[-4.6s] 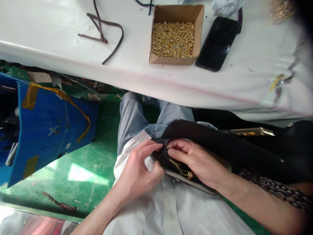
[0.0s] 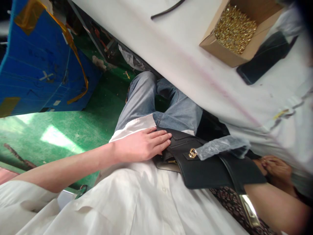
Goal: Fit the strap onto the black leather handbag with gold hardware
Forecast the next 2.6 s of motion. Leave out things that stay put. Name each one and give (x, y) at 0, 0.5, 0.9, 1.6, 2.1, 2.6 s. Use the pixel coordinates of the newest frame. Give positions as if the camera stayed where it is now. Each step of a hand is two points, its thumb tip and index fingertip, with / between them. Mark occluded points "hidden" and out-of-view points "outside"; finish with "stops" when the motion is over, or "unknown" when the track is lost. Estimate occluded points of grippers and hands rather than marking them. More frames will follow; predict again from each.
black leather handbag with gold hardware: (201, 163) (198, 162) (195, 146) (201, 143) (200, 144) (203, 144)
left hand: (160, 152)/(173, 146) (156, 152)/(169, 144) (160, 135)/(160, 119) (165, 133)/(162, 115) (163, 132)/(167, 122) (168, 135)/(175, 130)

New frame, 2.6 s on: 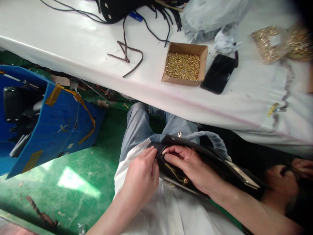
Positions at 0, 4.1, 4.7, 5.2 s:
black leather handbag with gold hardware: (190, 164) (186, 167) (191, 170) (192, 172)
left hand: (155, 161)/(163, 154) (154, 166)/(157, 157) (158, 163)/(165, 161) (166, 155)/(171, 152)

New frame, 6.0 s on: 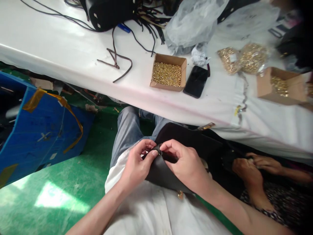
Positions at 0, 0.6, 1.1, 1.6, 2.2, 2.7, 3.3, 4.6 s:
black leather handbag with gold hardware: (177, 163) (173, 163) (172, 165) (171, 169) (169, 168) (169, 166) stops
left hand: (157, 150)/(158, 148) (159, 152)/(160, 146) (156, 159)/(161, 147) (157, 158)/(161, 149) (157, 159)/(160, 153) (156, 158)/(159, 149) (156, 157)/(159, 143) (145, 166)/(149, 158)
right hand: (161, 157)/(162, 152) (168, 160)/(165, 149) (166, 161)/(163, 152) (166, 162)/(164, 154) (167, 162)/(166, 157) (166, 161)/(163, 153) (161, 162)/(161, 153) (155, 157)/(150, 152)

